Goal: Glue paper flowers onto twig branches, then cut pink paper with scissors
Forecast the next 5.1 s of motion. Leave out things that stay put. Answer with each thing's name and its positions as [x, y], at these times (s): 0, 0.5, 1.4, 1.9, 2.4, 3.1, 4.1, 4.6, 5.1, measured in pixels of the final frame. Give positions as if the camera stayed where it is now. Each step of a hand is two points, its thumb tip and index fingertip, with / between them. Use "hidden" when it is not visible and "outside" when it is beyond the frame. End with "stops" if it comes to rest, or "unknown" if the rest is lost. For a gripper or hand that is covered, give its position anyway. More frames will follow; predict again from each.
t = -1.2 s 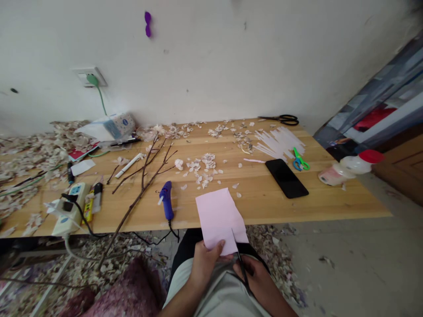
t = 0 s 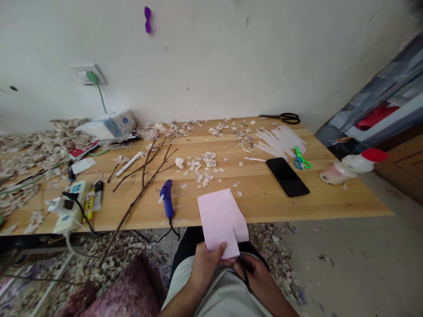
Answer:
pink paper sheet: [222, 223] [223, 224] [221, 225] [223, 228] [223, 229] [225, 232] [221, 234] [221, 236] [223, 239]
left hand: [228, 241]/[228, 245] [229, 244]/[229, 247] [226, 235]/[224, 243] [230, 238]/[225, 248] [230, 239]/[226, 250] [231, 243]/[227, 253] [223, 235]/[221, 238] [225, 237]/[223, 241] [227, 241]/[225, 244]

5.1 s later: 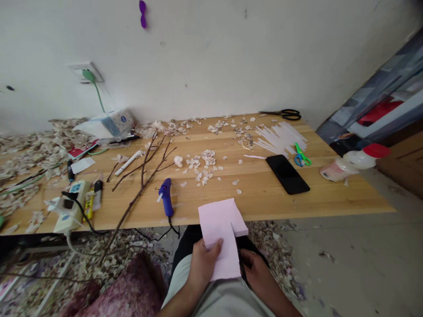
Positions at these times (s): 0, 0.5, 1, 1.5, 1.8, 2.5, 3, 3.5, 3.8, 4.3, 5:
pink paper sheet: [222, 237] [223, 238] [223, 240] [221, 236] [222, 238] [222, 239] [222, 242] [223, 245] [224, 247] [226, 252] [227, 254]
black-handled scissors: [239, 254] [239, 250] [239, 251] [238, 251] [238, 250] [239, 249] [239, 247] [239, 246] [239, 245] [241, 244] [243, 243]
left hand: [226, 238]/[225, 242] [226, 239]/[224, 241] [226, 241]/[225, 243] [224, 237]/[223, 239] [226, 239]/[224, 241] [226, 242]/[225, 245] [227, 244]/[226, 247] [228, 247]/[228, 250] [229, 249]/[228, 251] [230, 253]/[230, 254] [232, 257]/[231, 256]
right hand: [230, 258]/[229, 263] [230, 253]/[230, 258] [230, 254]/[230, 259] [228, 258]/[228, 263] [229, 256]/[230, 264] [230, 253]/[234, 263] [231, 253]/[238, 262] [232, 254]/[239, 263] [232, 253]/[239, 263] [234, 253]/[237, 261] [236, 252]/[240, 258]

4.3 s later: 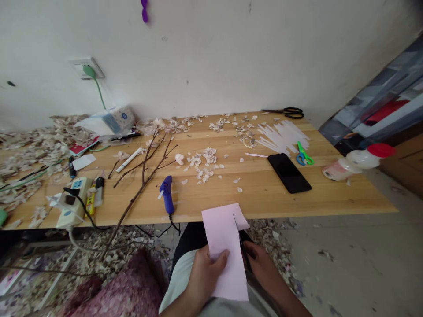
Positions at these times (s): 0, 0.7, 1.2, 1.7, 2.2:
pink paper sheet: [226, 249] [227, 252] [226, 255] [226, 257] [227, 260]
left hand: [231, 250]/[230, 251] [232, 254]/[231, 254] [230, 258]/[231, 258] [230, 261]/[231, 262] [229, 267]/[229, 269]

